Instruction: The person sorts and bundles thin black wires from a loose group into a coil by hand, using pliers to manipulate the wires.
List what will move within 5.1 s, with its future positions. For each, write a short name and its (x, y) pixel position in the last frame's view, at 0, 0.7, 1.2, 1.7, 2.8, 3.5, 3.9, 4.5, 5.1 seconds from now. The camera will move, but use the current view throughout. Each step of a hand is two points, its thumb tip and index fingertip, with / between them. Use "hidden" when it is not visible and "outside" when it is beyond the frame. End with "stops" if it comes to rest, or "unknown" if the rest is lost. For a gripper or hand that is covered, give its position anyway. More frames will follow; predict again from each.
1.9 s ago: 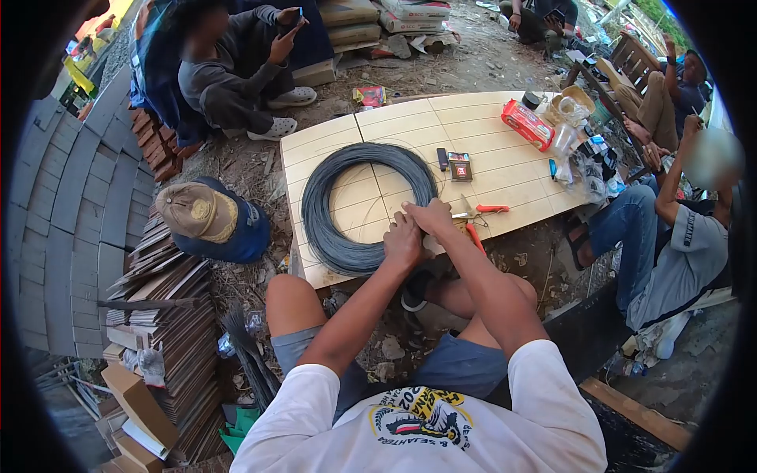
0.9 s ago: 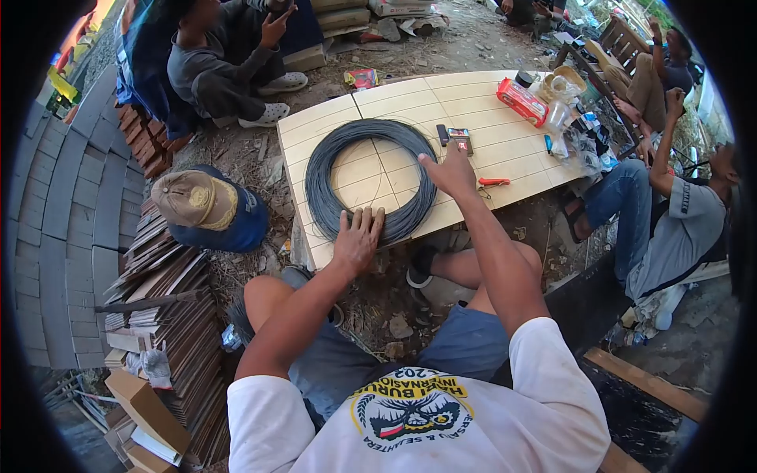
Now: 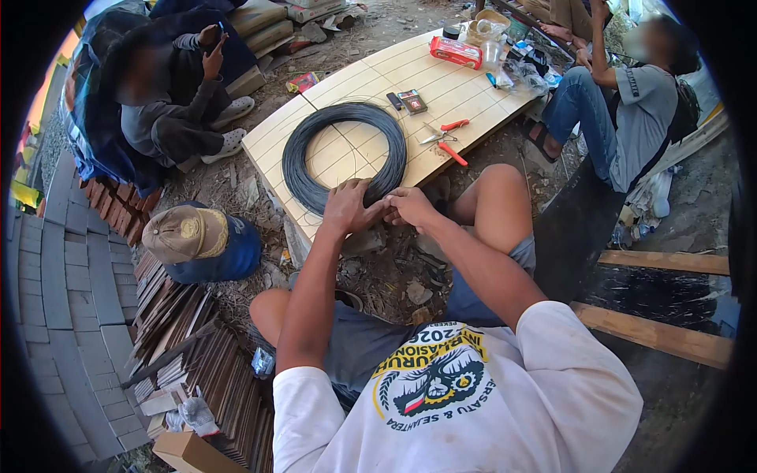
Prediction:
left hand: (385, 207)/(366, 179) (374, 206)/(367, 182) (372, 199)/(367, 185) (376, 214)/(365, 181) (368, 197)/(359, 188) (367, 190)/(352, 161) (362, 185)/(351, 175) (350, 178)/(336, 174) (352, 193)/(351, 182)
right hand: (388, 200)/(382, 203) (391, 211)/(392, 217) (395, 197)/(406, 198) (393, 199)/(402, 199) (384, 182)/(379, 183) (367, 148)/(357, 161) (356, 147)/(354, 161) (394, 150)/(386, 175) (391, 145)/(369, 172)

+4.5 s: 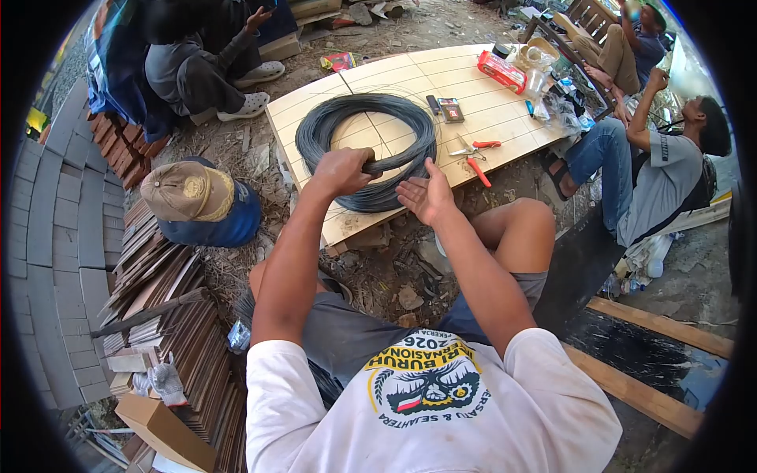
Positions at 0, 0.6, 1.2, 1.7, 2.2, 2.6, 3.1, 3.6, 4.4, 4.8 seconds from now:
loose bundle of black wire loops: (365, 135) (369, 142) (366, 130) (341, 96) (332, 94) (359, 128) (336, 93) (323, 125) (329, 129) (311, 100)
left hand: (379, 175)/(364, 167) (375, 189)/(376, 177) (383, 168)/(372, 158) (340, 112)/(335, 118) (338, 116)/(331, 128) (390, 171)/(374, 164) (342, 117)/(335, 124) (363, 129)/(355, 125) (369, 146)/(362, 143) (320, 127)/(322, 135)
right hand: (428, 156)/(411, 178) (428, 151)/(395, 171) (408, 111)/(395, 129) (424, 112)/(422, 114) (407, 108)/(399, 132) (399, 114)/(392, 131) (420, 130)/(437, 129) (406, 145)/(427, 147) (411, 155)/(443, 134) (404, 126)/(430, 94)

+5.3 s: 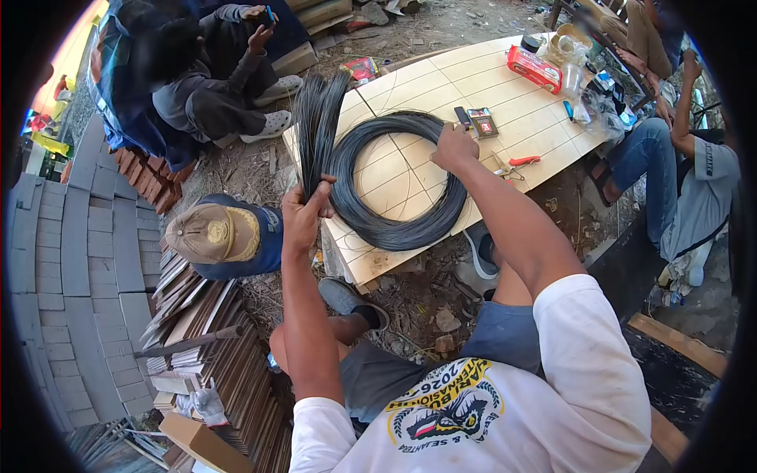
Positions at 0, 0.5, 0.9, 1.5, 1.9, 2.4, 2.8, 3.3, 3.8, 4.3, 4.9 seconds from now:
loose bundle of black wire loops: (317, 140) (320, 139) (335, 141) (376, 166) (369, 166) (298, 148) (335, 142) (363, 170) (354, 164) (271, 152) (242, 168)
left hand: (325, 184)/(332, 181) (328, 184)/(335, 183) (341, 190)/(346, 186) (398, 215)/(389, 204) (410, 225)/(386, 200) (310, 157)/(308, 164) (357, 166)/(350, 173) (407, 206)/(397, 202) (396, 197)/(383, 190) (266, 153)/(268, 166) (235, 175)/(242, 189)
right hand: (435, 155)/(452, 130) (445, 148)/(448, 116) (434, 135)/(438, 123) (425, 98)/(402, 118) (429, 83)/(396, 115) (448, 105)/(458, 121) (443, 109)/(425, 146) (393, 127)/(394, 139) (395, 107)/(383, 133) (440, 140)/(465, 128) (445, 173)/(477, 164)

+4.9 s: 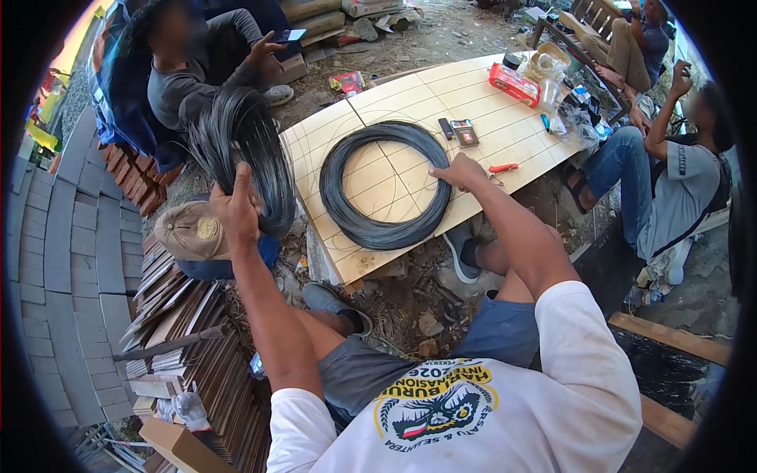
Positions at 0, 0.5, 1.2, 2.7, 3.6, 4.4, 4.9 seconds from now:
large black wire coil: (386, 184) (387, 183) (411, 177) stops
loose bundle of black wire loops: (246, 157) (261, 156) (281, 154) (343, 146) (342, 147) (256, 143) (238, 169)
left hand: (239, 163)/(244, 178) (253, 156)/(258, 168) (286, 158)/(289, 172) (368, 152)/(359, 159) (366, 155)/(360, 160) (257, 164)/(261, 172) (239, 175)/(246, 191)
right hand: (430, 177)/(459, 170) (437, 178)/(447, 177) (454, 154)/(468, 154) (467, 161)/(477, 149) (459, 163)/(476, 139) (447, 145)/(461, 132) (462, 102)/(471, 105)

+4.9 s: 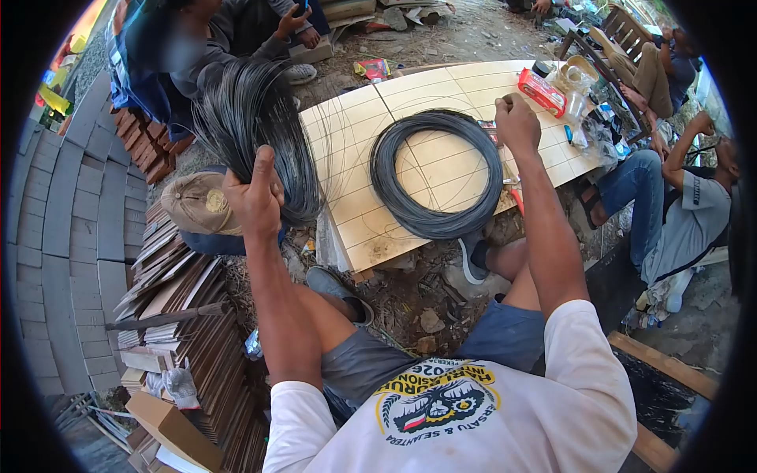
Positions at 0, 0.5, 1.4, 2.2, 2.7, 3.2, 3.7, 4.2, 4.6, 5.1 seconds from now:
loose bundle of black wire loops: (263, 140) (264, 141) (272, 143) (230, 152) (258, 150) (270, 143) (246, 143) (244, 137) (279, 130) (319, 130)
left hand: (264, 146)/(269, 164) (282, 140)/(283, 153) (298, 137)/(297, 150) (265, 145)/(269, 159) (294, 133)/(295, 153) (303, 129)/(305, 149) (285, 139)/(284, 157) (284, 143)/(281, 154) (310, 145)/(306, 158) (348, 138)/(339, 150)
right hand: (495, 102)/(503, 106) (357, 190)/(371, 169) (368, 184)/(380, 180) (373, 183)/(378, 169) (385, 160)/(387, 164) (379, 172)/(390, 152) (370, 177)/(387, 153) (351, 164)/(355, 169) (355, 127)/(347, 136) (360, 151)/(370, 166)

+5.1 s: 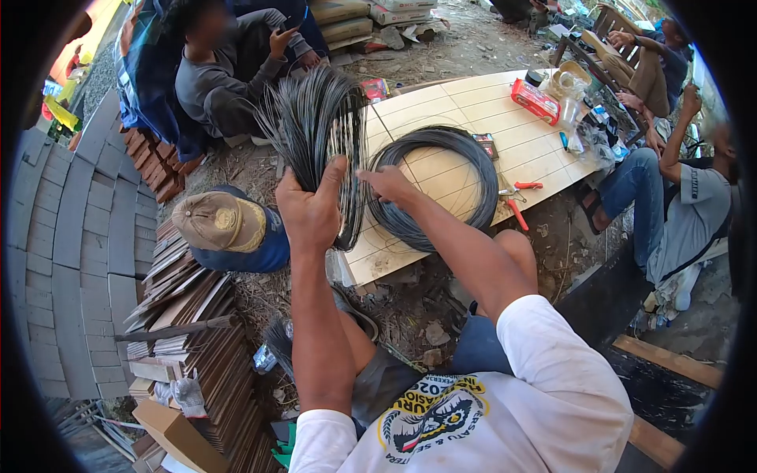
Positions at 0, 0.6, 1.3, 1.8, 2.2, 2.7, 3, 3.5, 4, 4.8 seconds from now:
loose bundle of black wire loops: (313, 151) (321, 180) (330, 179) (335, 186) (345, 198) (324, 205) (291, 221) (262, 240) stops
red-handled cutting pliers: (516, 199) (516, 199) (516, 199) (516, 199) (516, 199) (516, 199) (516, 199) (516, 199) (516, 203) (544, 186)
left hand: (340, 158)/(333, 169) (329, 157)/(320, 176) (336, 157)/(328, 177) (352, 161)/(346, 176) (316, 165)/(338, 165) (285, 182)/(294, 189) (245, 197)/(254, 208) (222, 217)/(231, 219) (214, 219)/(221, 227) (211, 218)/(218, 226)
right hand: (358, 170)/(369, 184) (443, 151)/(461, 124) (459, 157)/(462, 149) (420, 134)/(431, 142) (324, 141)/(340, 153) (355, 119)/(356, 139) (441, 104)/(443, 107) (468, 148)/(478, 144) (516, 211)/(524, 181) (538, 196)/(547, 200)

